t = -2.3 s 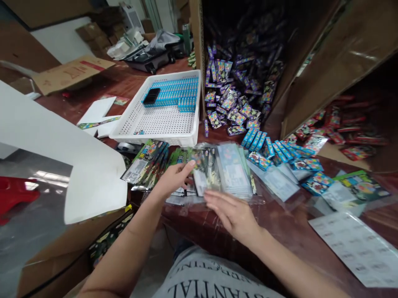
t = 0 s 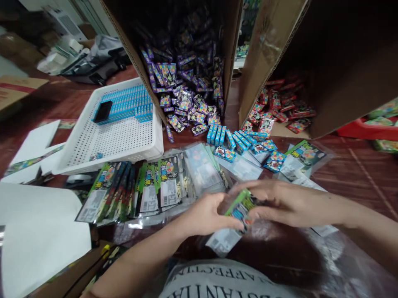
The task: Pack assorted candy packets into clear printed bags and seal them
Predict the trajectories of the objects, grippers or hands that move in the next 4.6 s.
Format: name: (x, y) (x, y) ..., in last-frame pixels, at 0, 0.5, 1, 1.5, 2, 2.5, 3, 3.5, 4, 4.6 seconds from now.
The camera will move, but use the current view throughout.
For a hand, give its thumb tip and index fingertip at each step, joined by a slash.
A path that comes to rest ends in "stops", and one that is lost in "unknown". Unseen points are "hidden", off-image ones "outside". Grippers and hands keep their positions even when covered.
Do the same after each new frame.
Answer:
clear bag with green and black printed card: (231, 222) (223, 199) (238, 188) stops
purple candy packet: (169, 133) (169, 133) (206, 163) (280, 224) (277, 232) (274, 239) (300, 254) (299, 252) (298, 257) (298, 257)
blue candy packet: (225, 154) (225, 154) (223, 154) (317, 198) (286, 247) (262, 246) (275, 251) (274, 245) stops
green candy packet: outside outside outside outside outside outside outside outside outside (385, 228)
left hand: (242, 222)/(238, 205) (217, 186)/(214, 185) (174, 137)/(167, 128) (262, 220)/(276, 228) (246, 223)/(268, 200) (270, 278)/(268, 229) (284, 274)/(280, 242) (251, 246)/(292, 224) (300, 131)/(301, 113) (284, 115)/(282, 108)
right hand: (249, 207)/(242, 211) (231, 187)/(229, 190) (229, 159)/(230, 155) (307, 208)/(322, 191) (292, 268)/(298, 234) (300, 270)/(282, 250) (301, 264)/(320, 262) (325, 286)/(306, 250) (397, 206)/outside (384, 239)/(387, 209)

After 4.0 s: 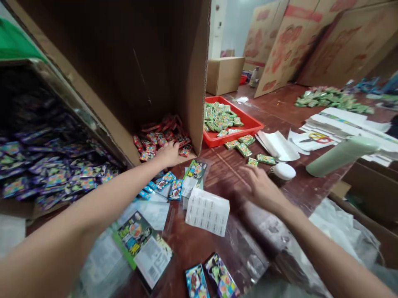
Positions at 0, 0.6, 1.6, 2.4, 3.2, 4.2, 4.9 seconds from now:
clear bag with green and black printed card: (144, 247) (144, 247) (144, 247) (144, 247) outside outside (168, 292)
purple candy packet: (221, 276) (221, 276) (221, 276) (221, 276) hidden (214, 265) (210, 265)
blue candy packet: (197, 282) (197, 282) (197, 282) (197, 282) (199, 277) (203, 273) hidden
red candy packet: hidden hidden (236, 245) (235, 243) (235, 243) (230, 262) (226, 261)
green candy packet: (252, 163) (243, 208) (265, 235) (262, 253) (239, 249) stops
left hand: (183, 161)/(179, 148) (172, 152)/(169, 147) (242, 264)/(244, 228) (185, 294)/(218, 243) outside/(165, 275) outside/(190, 255) outside/(194, 251)
right hand: (239, 190)/(239, 171) (246, 217)/(237, 195) (266, 251)/(261, 211) (264, 281)/(248, 223) outside/(193, 266) (224, 289)/(206, 252) (220, 288)/(201, 252)

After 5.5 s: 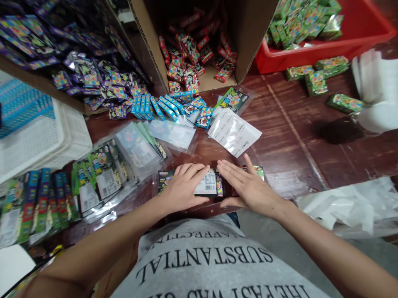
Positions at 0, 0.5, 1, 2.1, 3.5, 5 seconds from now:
clear bag with green and black printed card: (188, 182) (190, 183) (189, 182) (184, 185) (137, 169) (156, 153)
red candy packet: (234, 186) (233, 188) (227, 177) hidden hidden hidden
green candy packet: (259, 173) (247, 191) (239, 180) (228, 179) hidden hidden
left hand: (208, 200)/(210, 168) (207, 202)/(211, 168) (207, 198)/(207, 165) (206, 200)/(208, 168) (171, 163)/(164, 155) (179, 155)/(178, 156)
right hand: (223, 204)/(219, 166) (234, 202)/(222, 177) (227, 197)/(221, 166) (229, 197)/(225, 161) (184, 158)/(184, 151) (202, 148)/(199, 141)

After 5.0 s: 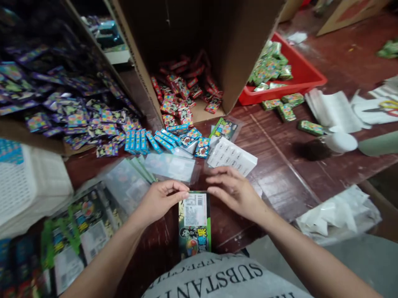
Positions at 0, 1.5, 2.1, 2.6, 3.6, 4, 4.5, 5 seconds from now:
clear bag with green and black printed card: (194, 225) (204, 227) (200, 234) (186, 193) (198, 234) (200, 238) (205, 240) (207, 244)
left hand: (189, 194)/(187, 195) (204, 197)/(205, 193) (204, 206)/(196, 195) (157, 208)/(148, 187) (185, 203)/(186, 194) (191, 202)/(190, 202) (198, 214)/(198, 209) (201, 212)/(201, 208)
right hand: (214, 187)/(209, 179) (207, 196)/(211, 197) (204, 200)/(199, 194) (215, 185)/(242, 154) (208, 205)/(229, 172) (204, 199)/(220, 157) (224, 198)/(230, 152) (205, 210)/(199, 178)

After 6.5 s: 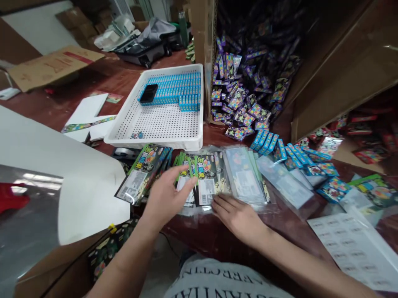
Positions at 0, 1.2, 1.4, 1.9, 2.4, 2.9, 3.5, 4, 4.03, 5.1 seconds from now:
clear bag with green and black printed card: (207, 178) (288, 233) (276, 212) (291, 209) stops
purple candy packet: hidden (243, 131) (243, 131) (243, 131) (244, 134) (293, 213) (321, 235) hidden hidden (368, 249)
blue candy packet: hidden (282, 148) (282, 148) (282, 148) (282, 148) (304, 148) (336, 247) (323, 236) (320, 234) (340, 234)
left hand: (191, 178)/(186, 167) (304, 235)/(292, 220) (280, 197)/(274, 194) (251, 163)/(243, 148) (248, 141)/(237, 123) (288, 222)/(293, 195) (307, 245)/(327, 221) (297, 201)/(314, 167) (300, 194)/(318, 165) outside
right hand: (218, 213)/(211, 203) (335, 226)/(317, 221) (292, 202)/(284, 192) (296, 190)/(292, 186) (286, 157)/(288, 132) (294, 161)/(316, 128) (325, 259)/(352, 221) (318, 252)/(332, 213) (314, 252)/(327, 212) outside

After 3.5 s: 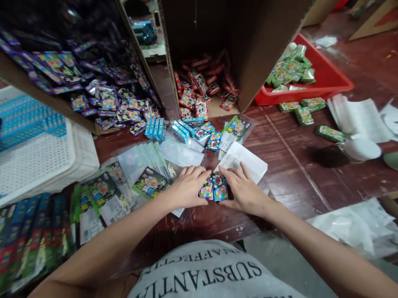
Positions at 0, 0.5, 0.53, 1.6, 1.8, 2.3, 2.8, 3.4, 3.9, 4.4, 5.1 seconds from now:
clear bag with green and black printed card: (157, 188) (157, 188) (157, 188) (157, 188) (157, 188) (157, 188) (157, 188) (157, 188) (168, 195) (167, 212) (181, 209)
purple candy packet: (206, 188) hidden hidden (226, 180) (226, 180) (226, 180) (226, 180) (226, 180) (219, 191) (213, 203) (209, 203)
blue candy packet: (220, 188) (207, 188) (206, 188) (211, 181) (211, 181) (211, 181) (211, 181) (211, 181) (211, 190) (201, 204) hidden
red candy packet: hidden hidden hidden (254, 196) (249, 193) (244, 184) (256, 186) (249, 189) (245, 186) (241, 184) (241, 184)
green candy packet: (304, 116) (304, 116) (304, 116) (288, 124) (284, 176) (262, 200) (281, 189) (259, 192) (258, 187) stops
left hand: (207, 200)/(212, 173) (185, 173)/(188, 139) (185, 166)/(189, 136) (266, 226)/(268, 224) (261, 219)/(266, 217) (251, 207)/(246, 170) (264, 192)/(262, 170) (248, 184)/(237, 172) (162, 211)/(181, 189) (173, 226)/(176, 194) (188, 224)/(189, 193)
right hand: (220, 200)/(217, 165) (208, 202)/(204, 169) (207, 203)/(202, 169) (283, 135)/(290, 109) (283, 186)/(293, 170) (263, 220)/(272, 187) (273, 203)/(282, 172) (258, 208)/(261, 174) (213, 205)/(203, 181) (206, 218)/(192, 194) (209, 221)/(196, 186)

